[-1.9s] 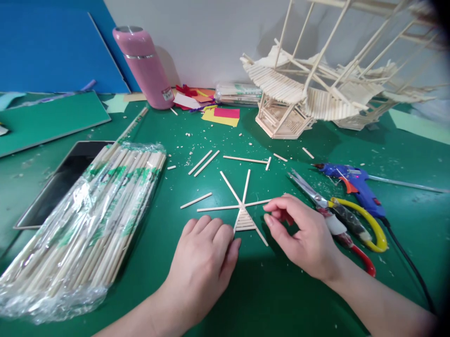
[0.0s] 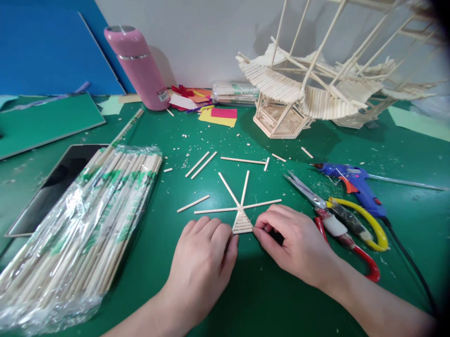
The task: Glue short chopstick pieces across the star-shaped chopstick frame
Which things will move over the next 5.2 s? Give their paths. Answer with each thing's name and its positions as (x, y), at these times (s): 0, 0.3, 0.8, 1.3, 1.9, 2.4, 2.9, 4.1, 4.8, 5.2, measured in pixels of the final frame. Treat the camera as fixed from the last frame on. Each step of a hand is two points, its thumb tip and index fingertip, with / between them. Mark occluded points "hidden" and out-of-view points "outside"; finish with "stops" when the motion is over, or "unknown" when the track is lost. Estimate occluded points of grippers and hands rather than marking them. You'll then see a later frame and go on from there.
short chopstick piece: (193, 204) (193, 204) (193, 204) (193, 204) (193, 204) (193, 204) (193, 204) (193, 204) (194, 199) (215, 239)
left hand: (235, 236)/(231, 245) (236, 236)/(231, 245) (234, 237)/(231, 245) (234, 238)/(237, 241) (241, 232)/(245, 231) (241, 231)/(245, 232) (241, 230)/(242, 227) (167, 210)/(175, 201) (191, 198)/(194, 207) (208, 240)/(212, 248)
right hand: (260, 230)/(261, 236) (259, 231)/(260, 236) (262, 235)/(261, 236) (264, 236)/(261, 234) (262, 236)/(262, 239) (262, 235)/(262, 238) (262, 237)/(262, 240) (272, 238)/(262, 237) (271, 224)/(262, 217) (268, 212)/(258, 197)

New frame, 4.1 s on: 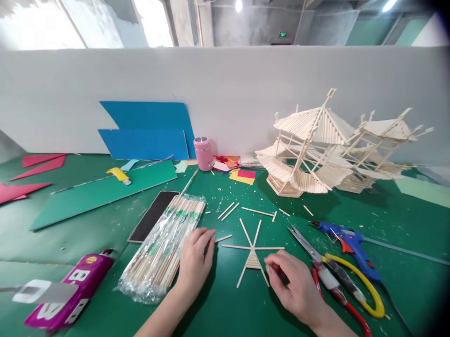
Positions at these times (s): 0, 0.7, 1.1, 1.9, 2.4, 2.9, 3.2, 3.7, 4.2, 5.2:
short chopstick piece: (221, 239) (224, 235) (236, 266) (225, 260) (231, 262) (251, 271) (250, 272) (252, 273) (252, 273) hidden
left hand: (214, 238)/(217, 233) (224, 233)/(224, 240) (234, 261)/(235, 268) (227, 260)/(226, 265) (232, 263)/(233, 266) (252, 269)/(253, 275) (249, 270)/(250, 278) (250, 273)/(255, 274) (249, 273)/(255, 273) (241, 265)/(247, 264)
right hand: (272, 269)/(265, 266) (273, 260)/(267, 254) (274, 253)/(267, 241) (266, 263)/(272, 271) (260, 272)/(265, 277) (265, 267)/(267, 270) (264, 264)/(265, 268) (259, 270)/(254, 271) (258, 271)/(253, 271) (266, 198)/(267, 194)

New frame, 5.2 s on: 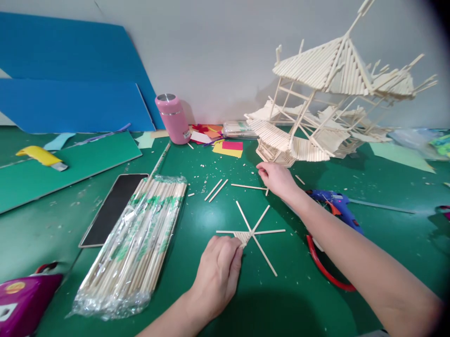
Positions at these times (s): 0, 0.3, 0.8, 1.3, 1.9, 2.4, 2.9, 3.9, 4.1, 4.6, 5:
left hand: (239, 252)/(246, 250) (236, 250)/(242, 248) (230, 243)/(235, 239) (242, 249)/(245, 252) (243, 253)/(242, 261) stops
right hand: (257, 173)/(257, 167) (253, 174)/(253, 168) (255, 171)/(256, 168) (266, 234)/(264, 239) (257, 237)/(252, 238) (259, 238)/(253, 238) (258, 237)/(252, 237) (257, 237)/(254, 241) (258, 237)/(254, 241) (260, 236)/(255, 239) (265, 236)/(260, 238)

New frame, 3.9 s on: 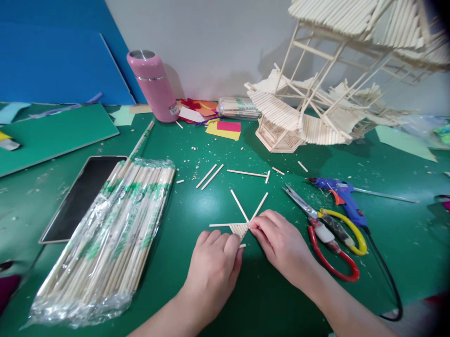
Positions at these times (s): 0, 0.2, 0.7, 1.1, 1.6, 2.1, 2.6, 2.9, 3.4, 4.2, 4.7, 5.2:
right hand: (255, 229)/(251, 233) (256, 229)/(251, 233) (258, 228)/(252, 232) (264, 228)/(258, 230) (261, 227)/(256, 231) (259, 226)/(258, 231) (254, 227)/(251, 230) (255, 227)/(252, 231) (256, 228)/(253, 231) (255, 227)/(252, 233) (268, 216)/(262, 213) (275, 224)/(269, 220)

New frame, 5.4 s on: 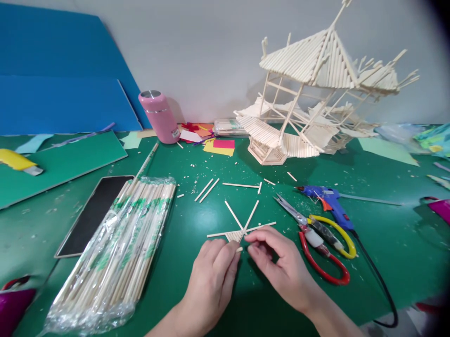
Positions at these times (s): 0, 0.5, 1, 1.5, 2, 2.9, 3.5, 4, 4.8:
short chopstick piece: (238, 250) (238, 249) (230, 248) (222, 247) (230, 264) (225, 258) (221, 259) (217, 255) (211, 252)
red and yellow handled scissors: (312, 232) (312, 232) (312, 232) (312, 232) (312, 232) (312, 232) (313, 233) (315, 231) (279, 278)
tiny chopstick offcut: hidden hidden hidden hidden (245, 259) (246, 260) (242, 263) (238, 258) (229, 255)
left hand: (236, 256)/(244, 254) (238, 264)/(246, 269) (230, 256)/(242, 242) (225, 251)/(230, 241) (244, 263)/(248, 269) (242, 258)/(243, 269) (242, 262)/(240, 268) (238, 259)/(236, 265) (228, 259)/(229, 260)
right hand: (252, 250)/(245, 246) (246, 258)/(238, 259) (238, 166)/(237, 160) (232, 170)/(232, 171) (249, 262)/(242, 261) (249, 264)/(244, 264) (321, 251)/(317, 230) (327, 251)/(327, 232) (283, 296)/(280, 252)

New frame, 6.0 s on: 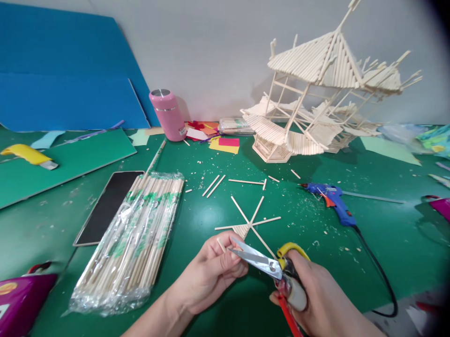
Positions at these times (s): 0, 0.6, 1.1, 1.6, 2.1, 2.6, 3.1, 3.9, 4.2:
short chopstick piece: (221, 246) (223, 243) (231, 253) (236, 262) (236, 261) (240, 258) (242, 259) stops
red and yellow handled scissors: (285, 277) (315, 231) (308, 226) stops
tiny chopstick offcut: hidden (246, 247) (250, 248) (252, 258) (253, 248) (250, 227) hidden hidden hidden
left hand: (243, 255)/(244, 254) (243, 246)/(240, 256) (250, 249)/(248, 258) (252, 258)/(252, 269) (247, 255)/(252, 261) (238, 248)/(237, 258) (239, 250)/(242, 255) stops
right hand: (276, 291)/(284, 275) (309, 238)/(313, 223) (310, 234)/(315, 220) (261, 265)/(253, 262) (262, 246)/(256, 248) (257, 227)/(253, 231) stops

